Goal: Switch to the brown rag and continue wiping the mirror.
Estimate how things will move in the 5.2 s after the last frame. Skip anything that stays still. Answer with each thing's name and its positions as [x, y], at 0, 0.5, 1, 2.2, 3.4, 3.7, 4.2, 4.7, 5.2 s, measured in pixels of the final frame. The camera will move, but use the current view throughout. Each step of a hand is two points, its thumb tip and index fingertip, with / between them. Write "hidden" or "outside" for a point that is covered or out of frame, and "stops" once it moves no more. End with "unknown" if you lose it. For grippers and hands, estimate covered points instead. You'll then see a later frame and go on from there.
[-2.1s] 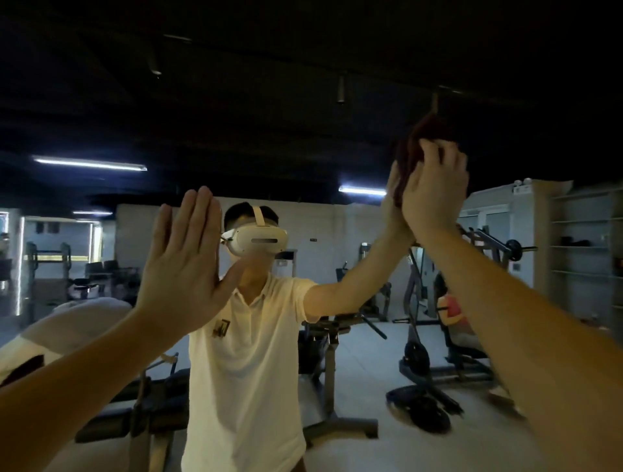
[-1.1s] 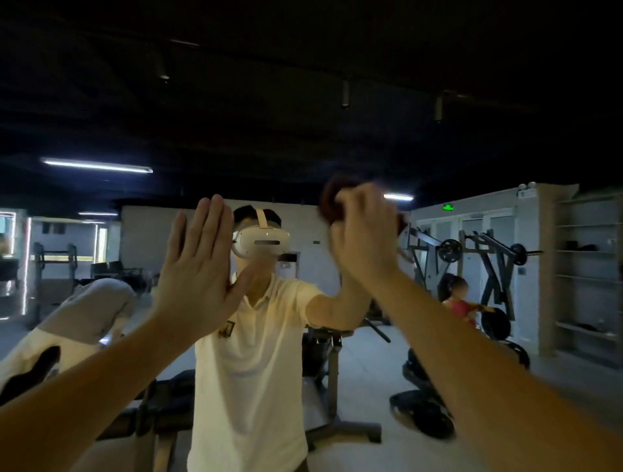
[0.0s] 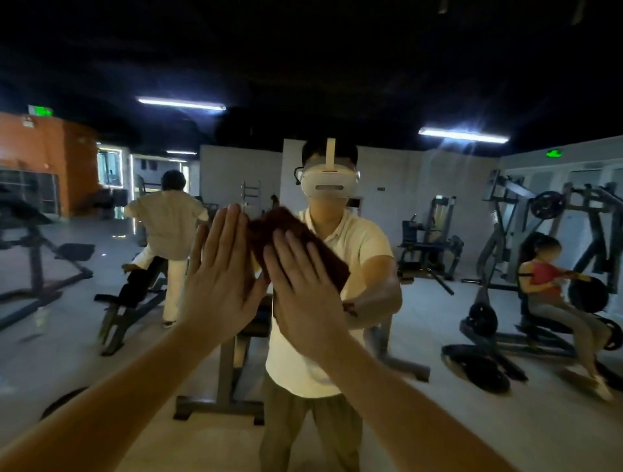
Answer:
dark reddish-brown rag: [292, 247] [440, 247] [324, 303] [457, 384] [262, 317] [215, 349] [236, 328] [224, 325] [305, 191]
left hand: [265, 266]/[239, 217] [274, 284]/[241, 235] [269, 318]/[247, 267] [277, 377]/[241, 335] [196, 347]/[151, 278] [187, 351]/[148, 278] [188, 359]/[152, 279] [190, 358]/[153, 281] [167, 283]/[147, 226]
right hand: [277, 284]/[272, 241] [417, 276]/[438, 241] [322, 335]/[315, 299] [437, 414]/[454, 378] [245, 360]/[242, 317] [212, 390]/[198, 358] [239, 360]/[224, 335] [232, 363]/[208, 333] [281, 231]/[289, 188]

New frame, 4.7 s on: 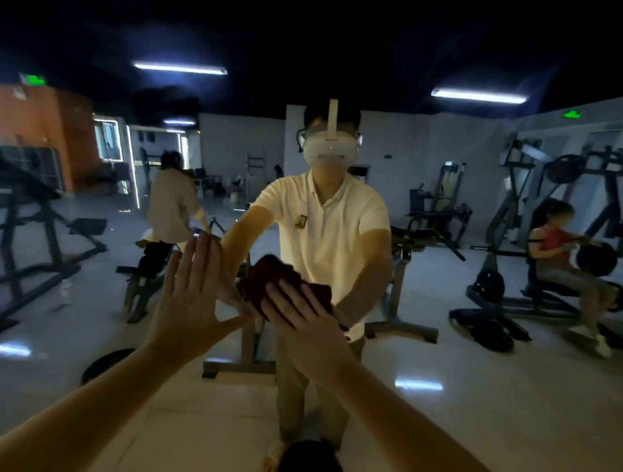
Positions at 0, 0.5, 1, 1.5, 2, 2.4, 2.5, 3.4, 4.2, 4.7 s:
dark reddish-brown rag: [280, 286] [365, 154] [396, 45] [275, 71] [512, 5] [342, 46] [438, 6] outside outside [239, 97]
left hand: [254, 315]/[214, 246] [233, 246]/[211, 193] [221, 189]/[176, 124] [223, 145]/[190, 92] [278, 111]/[236, 32] [275, 112]/[234, 35] [275, 112]/[234, 35] [115, 126]/[87, 72] [112, 127]/[87, 74] [171, 165]/[135, 108]
right hand: [289, 320]/[268, 293] [339, 195]/[350, 152] [375, 92]/[391, 40] [284, 124]/[269, 76] [472, 21]/outside [349, 107]/[338, 53] [417, 68]/[438, 10] [217, 25]/outside [126, 9]/outside [237, 147]/[230, 105]

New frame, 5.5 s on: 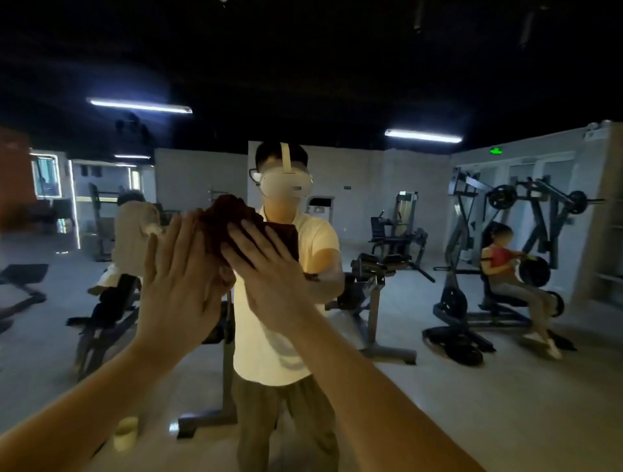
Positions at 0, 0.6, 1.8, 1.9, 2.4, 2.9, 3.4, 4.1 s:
dark reddish-brown rag: [243, 232] [345, 259] [168, 400] [200, 358] [228, 272] [172, 232] [128, 218] [137, 103]
left hand: [220, 268]/[202, 221] [260, 292]/[245, 249] [139, 342]/[118, 295] [141, 341]/[119, 295] [124, 348]/[110, 296] [72, 247]/[24, 195] [64, 248]/[30, 196] [8, 215]/[2, 177]
right hand: [253, 269]/[232, 241] [325, 289]/[329, 256] [187, 424]/[167, 408] [212, 386]/[193, 364] [212, 316]/[212, 272] [185, 265]/[156, 232] [105, 260]/[109, 217] [107, 140]/[123, 99]

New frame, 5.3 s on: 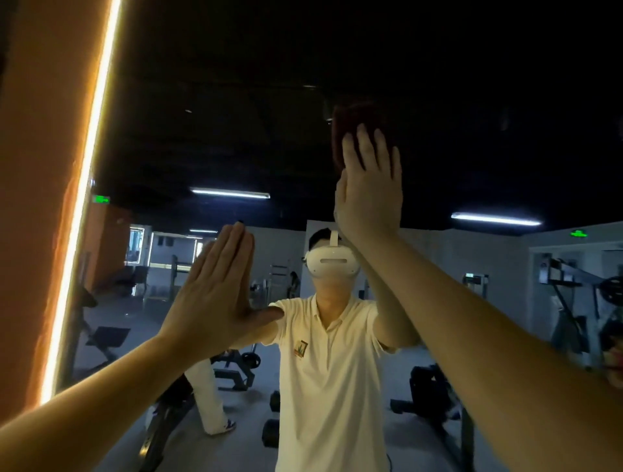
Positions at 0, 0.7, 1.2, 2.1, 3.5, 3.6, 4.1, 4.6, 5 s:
dark reddish-brown rag: [358, 136] [331, 150] [414, 243] [463, 309] [197, 246] [176, 299] [231, 187] [190, 225] [221, 217]
left hand: [282, 311]/[244, 232] [282, 322]/[239, 226] [282, 323]/[240, 230] [285, 390]/[244, 331] [157, 315]/[138, 252] [153, 321]/[138, 256] [156, 323]/[142, 254] [172, 290]/[184, 253] [243, 241]/[223, 198]
right hand: [348, 170]/[352, 137] [314, 186]/[322, 152] [414, 284]/[403, 248] [453, 349]/[450, 309] [188, 288]/[186, 251] [166, 341]/[159, 303] [210, 225]/[225, 189] [181, 258]/[198, 220] [275, 267]/[286, 233]

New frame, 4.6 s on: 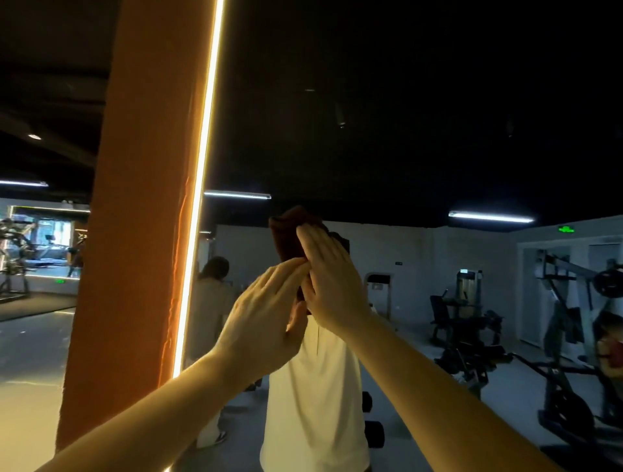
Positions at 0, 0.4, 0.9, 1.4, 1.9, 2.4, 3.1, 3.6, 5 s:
dark reddish-brown rag: [300, 238] [325, 230] [241, 230] [271, 292] [330, 262] [242, 266] [295, 285] [253, 323] [347, 447]
left hand: [308, 298]/[306, 264] [345, 251]/[326, 213] [260, 241]/[233, 212] [281, 318]/[279, 282] [346, 296]/[337, 257] [268, 287]/[240, 257] [317, 317]/[299, 283] [269, 352]/[244, 320] outside/[349, 436]
right hand: [296, 268]/[305, 233] [378, 275]/[380, 243] [367, 275]/[376, 239] [371, 274]/[380, 239] [369, 275]/[380, 239] [367, 275]/[380, 238] [359, 290]/[367, 257] [432, 340]/[428, 304] outside/[418, 462]

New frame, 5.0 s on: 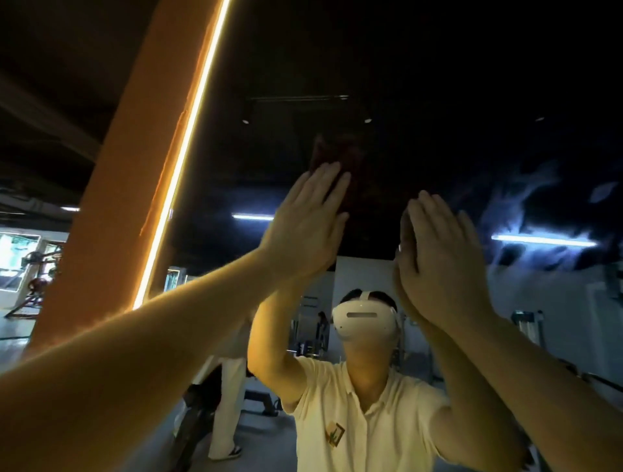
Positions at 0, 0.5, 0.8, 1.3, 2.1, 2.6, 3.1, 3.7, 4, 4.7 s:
dark reddish-brown rag: [336, 170] [263, 212] [341, 257] [270, 261] [338, 316] [231, 303] [352, 436] [280, 341] outside outside
left hand: [343, 214]/[341, 177] [288, 235]/[269, 195] [343, 310]/[345, 261] [310, 287]/[283, 239] [364, 370]/[345, 307] [259, 332]/[233, 287] outside/[353, 439] [301, 385]/[289, 329] outside outside
right hand: [404, 242]/[415, 203] [390, 284]/[391, 242] [397, 280]/[396, 241] [396, 282]/[396, 237] [428, 360]/[439, 309] [430, 385]/[440, 331] [430, 392]/[437, 332] [424, 387]/[441, 336] [370, 460]/[399, 402] outside/[376, 459]

